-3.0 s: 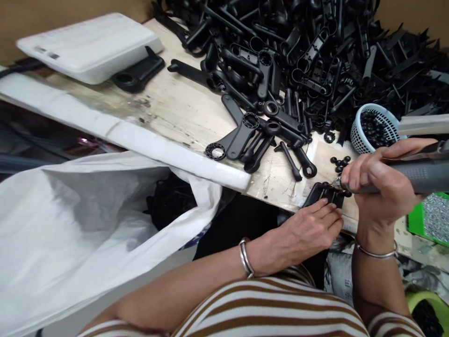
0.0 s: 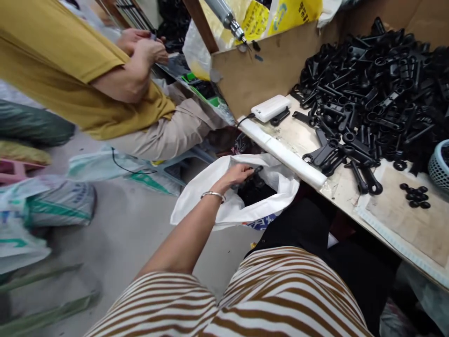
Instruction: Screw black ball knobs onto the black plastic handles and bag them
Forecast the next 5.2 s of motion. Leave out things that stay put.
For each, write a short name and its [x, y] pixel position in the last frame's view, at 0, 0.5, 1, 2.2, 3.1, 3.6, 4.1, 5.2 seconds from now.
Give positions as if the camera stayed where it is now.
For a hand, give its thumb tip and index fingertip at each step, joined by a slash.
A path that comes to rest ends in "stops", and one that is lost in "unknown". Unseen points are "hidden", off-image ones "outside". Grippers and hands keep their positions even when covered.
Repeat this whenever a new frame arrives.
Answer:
black plastic handle: [371, 179] [371, 179] [371, 179] outside outside outside outside outside
black plastic handle: [358, 178] [358, 178] [358, 178] [443, 248] outside [448, 248] outside outside
black plastic handle: hidden hidden hidden [370, 182] [370, 182] [370, 182] [370, 182] [378, 192]
black plastic handle: hidden hidden hidden hidden [351, 180] [351, 180] [351, 180] [361, 181]
left hand: [260, 173]/[257, 170] [293, 155]/[287, 159] [337, 174]/[342, 146] [358, 181]/[360, 166] [435, 274]/[437, 263] [441, 284]/[437, 287] [393, 217]/[395, 215] [350, 193]/[354, 188]

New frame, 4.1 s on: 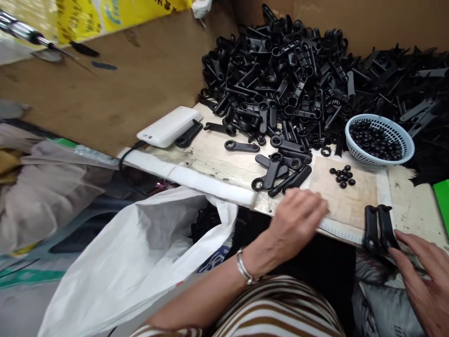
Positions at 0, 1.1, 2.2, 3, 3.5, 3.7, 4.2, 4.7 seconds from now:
black plastic handle: [298, 179] [311, 187] [348, 216] [351, 217] [355, 223] stops
black plastic handle: [282, 184] [289, 184] [330, 206] [337, 208] [341, 218] stops
black plastic handle: [270, 179] [270, 179] [270, 179] [270, 179] [270, 179] [275, 172] [270, 178] [300, 186]
black plastic handle: [272, 171] [272, 171] [272, 171] [272, 171] [272, 171] [269, 166] [263, 167] [275, 172]
left hand: [324, 211]/[327, 207] [285, 198]/[288, 191] [337, 225]/[325, 224] [353, 244]/[344, 232] [294, 197]/[292, 190] [268, 181]/[267, 168] [252, 174]/[260, 170] [265, 180]/[268, 169]
right hand: [394, 252]/[397, 234] [291, 200]/[304, 193] [357, 219]/[351, 208] [356, 246]/[356, 230] [358, 250]/[362, 230] [354, 239]/[354, 220] [287, 179]/[279, 172] [316, 189]/[312, 183]

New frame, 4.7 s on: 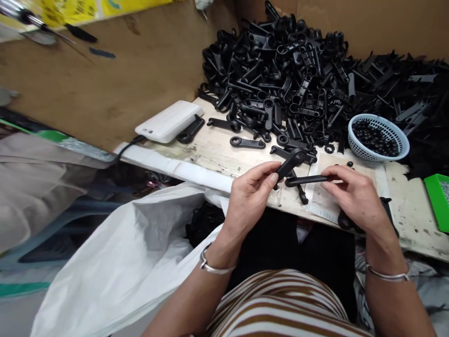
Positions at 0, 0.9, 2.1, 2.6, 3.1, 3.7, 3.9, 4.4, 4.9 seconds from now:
black plastic handle: [309, 180] [333, 198] [333, 205] stops
black plastic handle: [288, 166] [302, 196] [316, 210] [323, 203] [324, 197] [328, 194] stops
black ball knob: hidden hidden hidden hidden hidden hidden hidden [349, 178] [390, 184]
left hand: [280, 173]/[280, 164] [311, 178]/[314, 182] [338, 189]/[347, 192] [318, 204]/[336, 198] [318, 201]/[332, 194] [324, 200]/[336, 199] [328, 200]/[339, 199] [342, 210]/[356, 210] [379, 236]/[378, 237]
right hand: [325, 182]/[320, 177] [340, 177]/[339, 186] [401, 219]/[391, 215] [388, 201]/[378, 197] [346, 181]/[342, 167] [347, 176]/[340, 171] [350, 176]/[341, 172] [354, 174]/[343, 170] [394, 185]/[383, 181]

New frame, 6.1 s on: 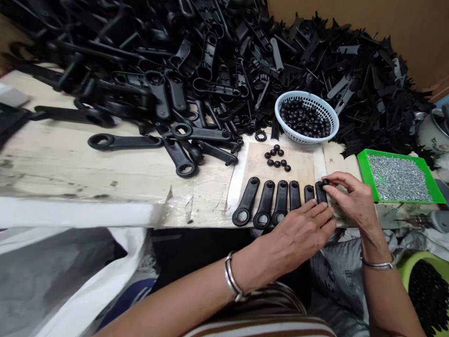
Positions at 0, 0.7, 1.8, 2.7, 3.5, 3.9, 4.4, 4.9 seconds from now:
black ball knob: [288, 168] [288, 168] [288, 168] [288, 167] [316, 188] [315, 189] [312, 191] [311, 190]
left hand: [323, 230]/[331, 227] [331, 235]/[331, 232] [330, 236]/[331, 233] [310, 231]/[315, 216] [308, 236]/[317, 223] [307, 236]/[316, 223] [307, 235]/[317, 224] [310, 236]/[314, 227]
right hand: [326, 186]/[325, 180] [328, 194]/[324, 188] [334, 192]/[329, 179] [291, 168]/[293, 172] [319, 191]/[317, 186] [317, 192]/[317, 188] [314, 193]/[308, 189] [314, 195]/[309, 197]

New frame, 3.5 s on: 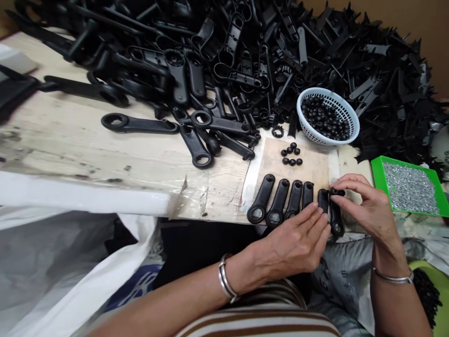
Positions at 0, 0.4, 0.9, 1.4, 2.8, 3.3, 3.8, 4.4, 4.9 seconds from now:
black ball knob: [299, 162] [299, 162] [299, 162] [299, 162] [346, 181] [321, 188] [315, 187] stops
left hand: [322, 238]/[330, 226] [321, 239]/[329, 227] [321, 238]/[329, 228] [323, 239]/[326, 230] [309, 231]/[317, 222] stops
right hand: [334, 195]/[333, 190] [331, 195]/[332, 192] [329, 196]/[324, 192] [328, 198]/[323, 200] [344, 188]/[344, 177] [327, 193]/[317, 187] [320, 194]/[313, 193] [320, 195]/[310, 194] [321, 193]/[310, 188]

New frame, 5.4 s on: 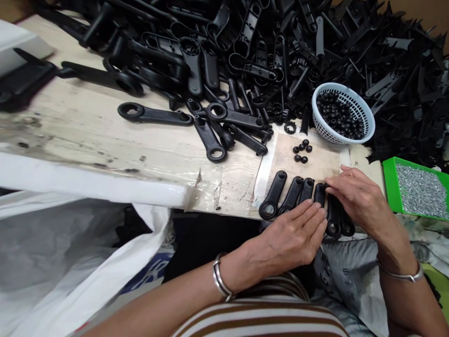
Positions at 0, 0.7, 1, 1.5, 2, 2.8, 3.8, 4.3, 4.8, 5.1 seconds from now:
black ball knob: [304, 159] [304, 159] [304, 159] [304, 159] [305, 160] [323, 180] [326, 188] [316, 188] stops
left hand: [316, 231]/[326, 222] [319, 229]/[326, 222] [319, 229]/[326, 221] [319, 230]/[327, 222] [304, 226]/[315, 217] stops
right hand: [330, 192]/[323, 188] [332, 194]/[323, 182] [328, 192]/[321, 190] [339, 186]/[332, 171] [310, 163]/[303, 158] [321, 183]/[321, 180] [332, 192]/[321, 180] [320, 190]/[312, 182] [318, 189]/[315, 183] [317, 188]/[316, 188]

